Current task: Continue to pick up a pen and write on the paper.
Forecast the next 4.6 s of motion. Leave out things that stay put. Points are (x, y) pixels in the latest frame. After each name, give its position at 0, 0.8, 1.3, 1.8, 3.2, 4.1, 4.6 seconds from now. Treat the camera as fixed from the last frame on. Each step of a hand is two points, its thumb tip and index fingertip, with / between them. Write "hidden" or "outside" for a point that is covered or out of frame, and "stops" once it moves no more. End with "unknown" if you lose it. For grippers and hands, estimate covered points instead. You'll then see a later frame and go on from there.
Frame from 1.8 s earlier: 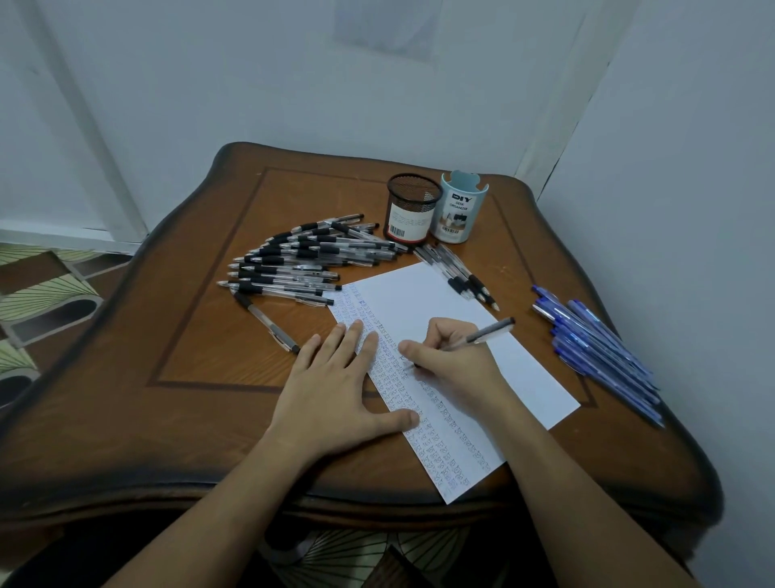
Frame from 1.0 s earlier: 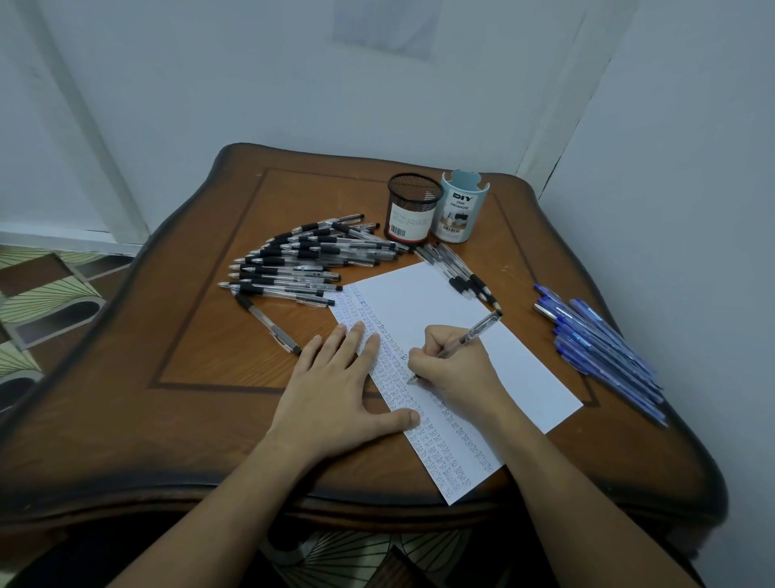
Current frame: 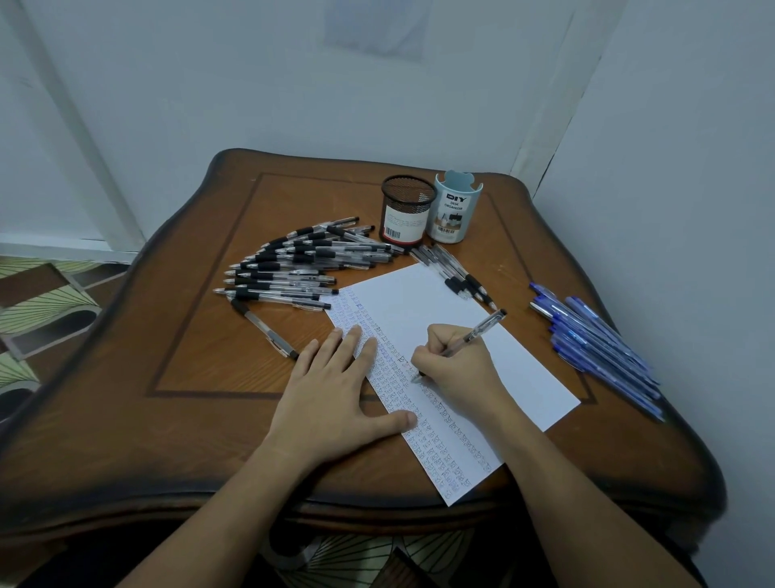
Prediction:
clear pen with black grip: (460, 344) (456, 335) (446, 336) (472, 253) hidden hidden hidden
clear pen with black grip: hidden hidden hidden hidden (451, 253) (482, 322) (457, 349)
left hand: (414, 415)/(379, 326) (416, 415)/(381, 329) (413, 412)/(382, 329) (414, 408)/(382, 325) (413, 406)/(375, 324) (403, 405)/(378, 335) (402, 403)/(378, 338)
right hand: (412, 356)/(444, 365) (453, 293)/(429, 322) (444, 303)/(418, 314) (465, 255)/(470, 244) (473, 223)/(465, 226) (476, 274)/(436, 284) (399, 333)/(410, 352)

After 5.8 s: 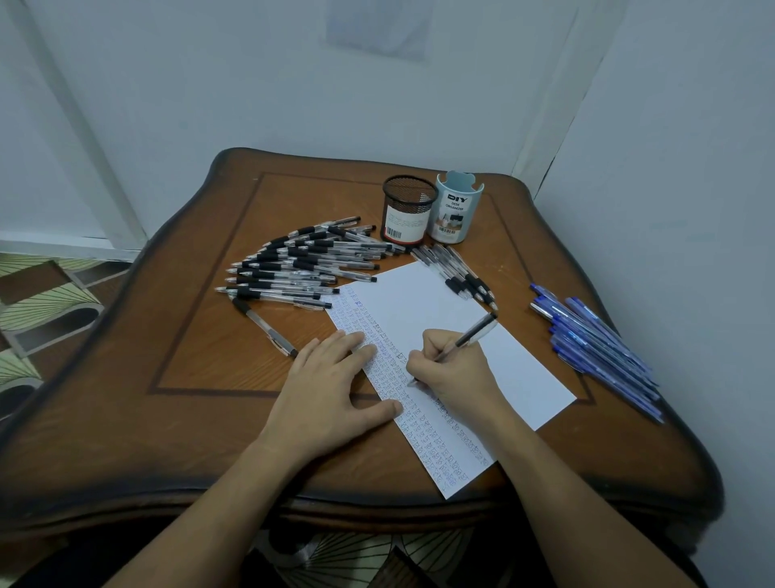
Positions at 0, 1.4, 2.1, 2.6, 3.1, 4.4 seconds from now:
clear pen with black grip: (455, 347) (454, 333) (442, 303) (455, 263) hidden hidden
clear pen with black grip: (339, 273) (339, 273) (339, 273) (339, 273) (352, 272) (449, 303)
right hand: (410, 356)/(442, 369) (457, 295)/(427, 312) (439, 280)/(420, 275) (461, 257)/(448, 251) (368, 278)/(360, 266) (432, 287)/(427, 239)

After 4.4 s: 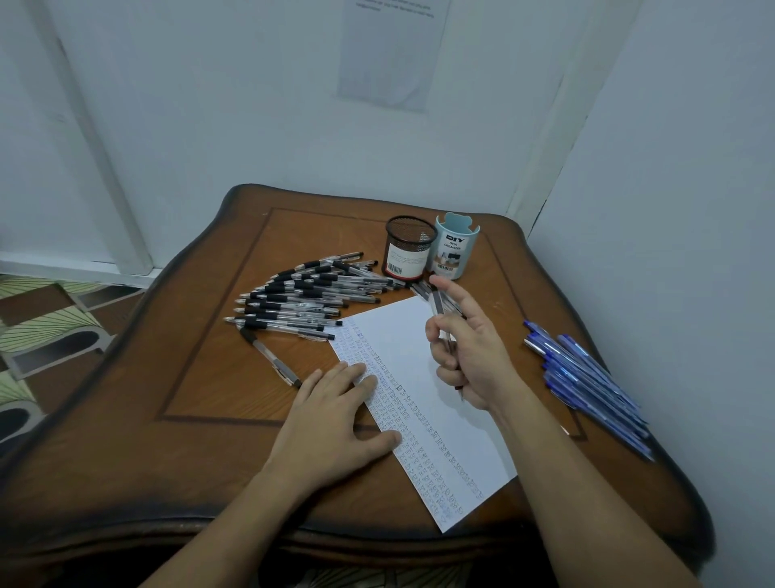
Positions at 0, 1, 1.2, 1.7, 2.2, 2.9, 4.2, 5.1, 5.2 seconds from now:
clear pen with black grip: (447, 339) (467, 383) (473, 384) (458, 388) (457, 385) (456, 386) (478, 373) (444, 364) (450, 333)
right hand: (431, 323)/(427, 279) (424, 365)/(424, 372) (403, 380)/(429, 396) (405, 395)/(433, 414) (406, 394)/(434, 412) (409, 394)/(435, 410) (428, 363)/(441, 390) (442, 333)/(422, 330) (445, 327)/(432, 313)

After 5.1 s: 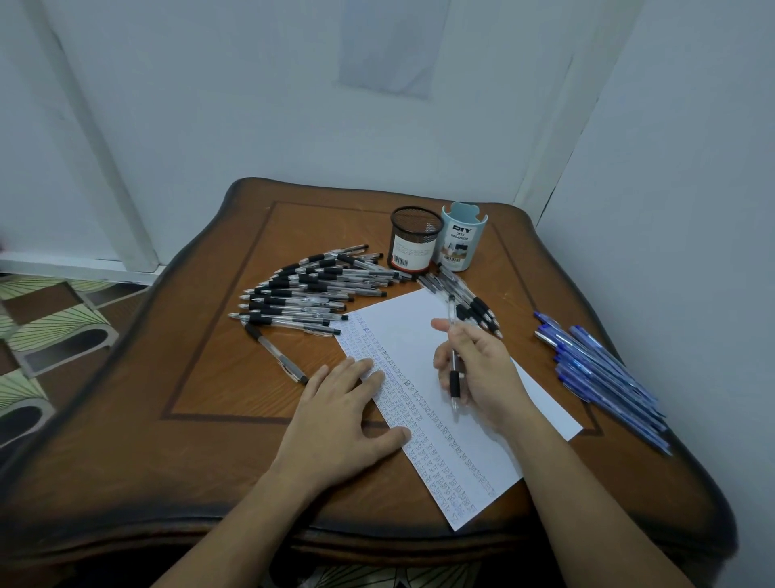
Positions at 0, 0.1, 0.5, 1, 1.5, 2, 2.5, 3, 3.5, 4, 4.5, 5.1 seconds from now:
clear pen with black grip: (453, 358) (459, 326) (465, 293) hidden hidden hidden hidden hidden hidden hidden hidden hidden
clear pen with black grip: (350, 290) (350, 290) (350, 290) (347, 288) (418, 294) (475, 335) (467, 358) (455, 371) (458, 369) (459, 370) (459, 372) (473, 360)
left hand: (410, 430)/(388, 359) (409, 430)/(389, 359) (409, 428)/(389, 355) (407, 427)/(387, 357) (404, 419)/(383, 351) (401, 413)/(373, 347) (413, 431)/(371, 347) stops
right hand: (450, 326)/(430, 323) (453, 319)/(440, 306) (469, 289)/(452, 275) (382, 297)/(372, 286) (445, 253)/(441, 254) (461, 283)/(450, 280) (425, 343)/(439, 360) (410, 382)/(439, 395) (413, 384)/(446, 391) (414, 381)/(442, 393) (416, 381)/(448, 390) (425, 363)/(449, 378)

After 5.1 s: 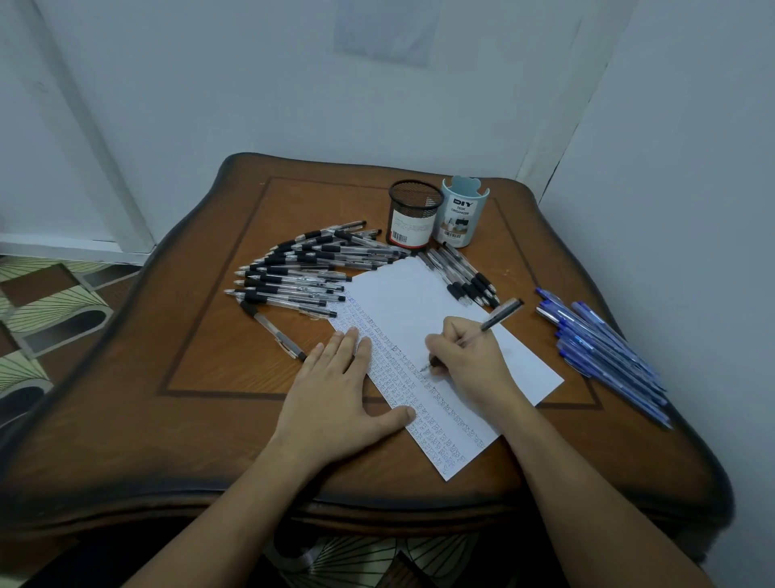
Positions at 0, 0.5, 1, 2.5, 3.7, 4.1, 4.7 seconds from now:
clear pen with black grip: (473, 333) (449, 327) (444, 305) hidden hidden hidden hidden
clear pen with black grip: hidden hidden hidden (426, 257) (464, 335) (463, 347) (461, 349)
right hand: (424, 339)/(449, 354) (446, 296)/(423, 303) (442, 294)/(428, 284) (463, 237)/(450, 239) (422, 326)/(437, 337) (414, 358)/(449, 370) (416, 362)/(447, 371)

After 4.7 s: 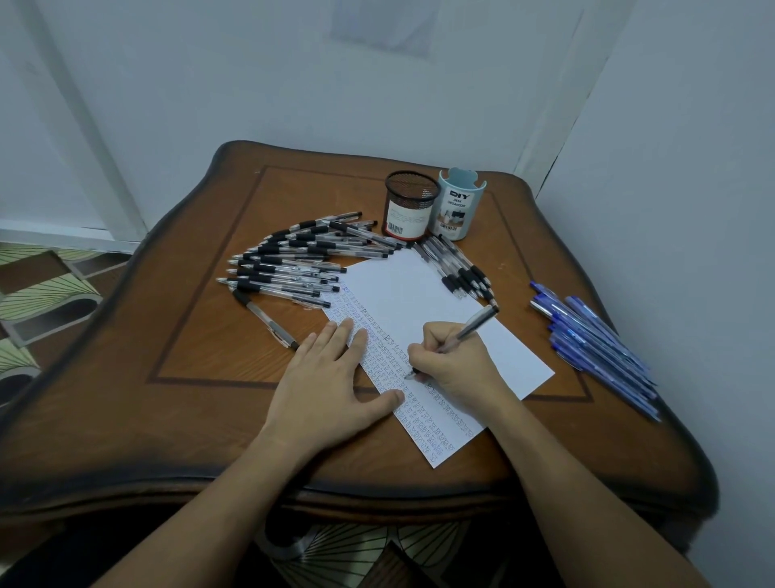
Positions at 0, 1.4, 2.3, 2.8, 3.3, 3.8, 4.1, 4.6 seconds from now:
clear pen with black grip: (454, 341) (457, 339) (441, 319) (449, 285) (457, 256) hidden hidden hidden
clear pen with black grip: hidden hidden hidden hidden (347, 227) (344, 245) (366, 252) (465, 318)
right hand: (409, 353)/(439, 362) (418, 346)/(447, 358) (431, 284)/(420, 289) (436, 261)/(431, 263) (449, 253)/(451, 233) (385, 261)/(376, 256) (394, 257)/(397, 254) (468, 258)/(459, 253)

